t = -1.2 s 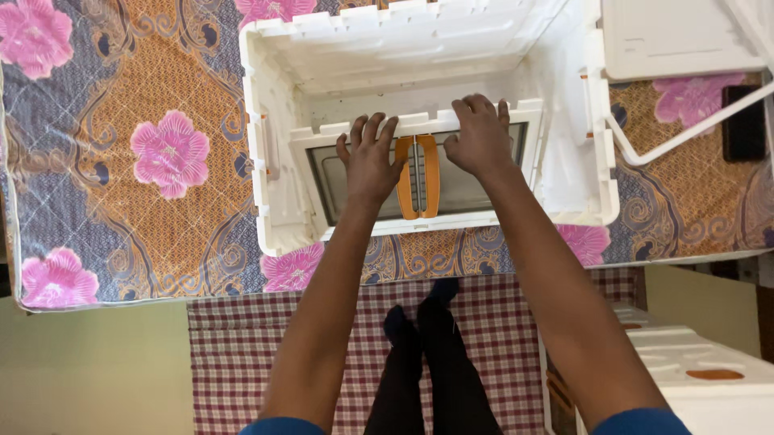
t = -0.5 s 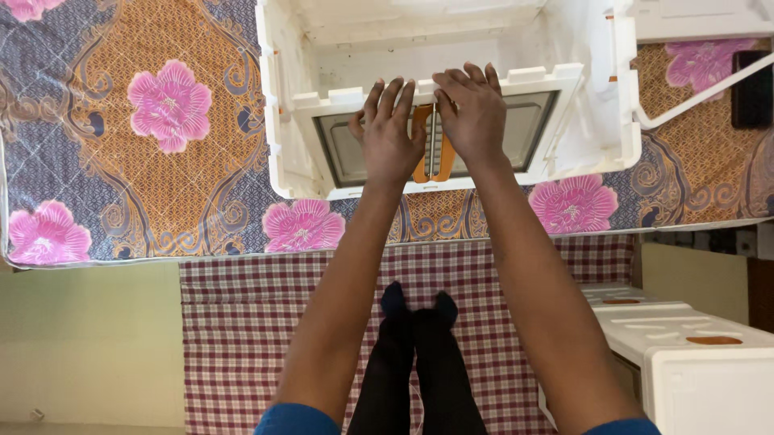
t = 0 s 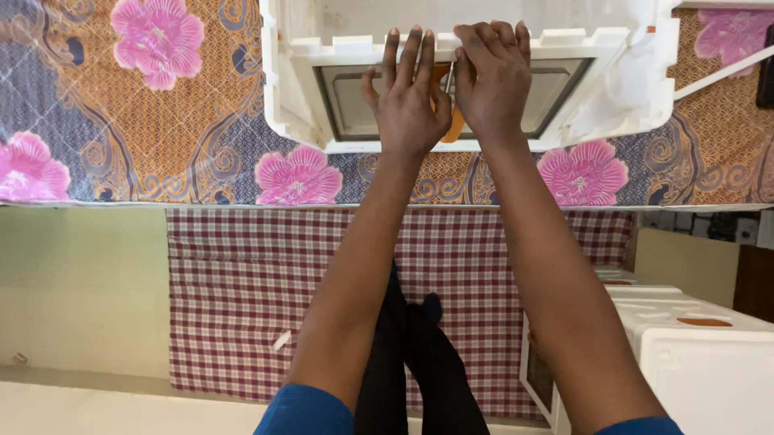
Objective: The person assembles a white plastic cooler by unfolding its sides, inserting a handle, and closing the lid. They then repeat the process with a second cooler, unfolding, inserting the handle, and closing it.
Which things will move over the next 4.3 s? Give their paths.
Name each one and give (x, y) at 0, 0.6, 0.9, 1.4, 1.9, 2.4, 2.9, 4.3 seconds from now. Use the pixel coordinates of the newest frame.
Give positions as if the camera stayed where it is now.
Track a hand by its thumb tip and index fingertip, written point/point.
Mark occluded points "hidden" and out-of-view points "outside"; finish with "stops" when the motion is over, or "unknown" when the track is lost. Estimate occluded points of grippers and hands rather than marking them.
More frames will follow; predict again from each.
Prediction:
white foldable plastic cooler with orange door handles: (462, 63) (468, 70) (461, 75) (462, 79) (465, 71) stops
left hand: (434, 89)/(431, 33) (433, 93)/(433, 39) (441, 89)/(430, 46) (371, 105)/(362, 65) (289, 70)/(276, 47) (282, 66)/(265, 43) (291, 67)/(272, 42) (405, 105)/(401, 71)
right hand: (466, 51)/(463, 31) (470, 67)/(469, 28) (456, 80)/(466, 35) (455, 98)/(467, 49) (464, 106)/(470, 58) (462, 105)/(468, 56) (458, 104)/(466, 55) (495, 111)/(499, 68)

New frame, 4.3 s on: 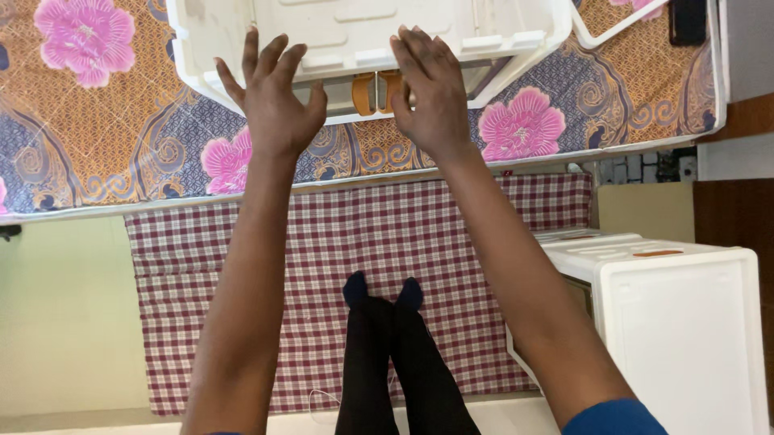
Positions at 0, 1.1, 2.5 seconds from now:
white foldable plastic cooler with orange door handles: (373, 43) (359, 31) (338, 72)
left hand: (317, 85)/(305, 50) (370, 93)/(391, 54) (293, 67)/(318, 78)
right hand: (408, 80)/(400, 35) (548, 34)/(549, 16) (449, 44)/(436, 60)

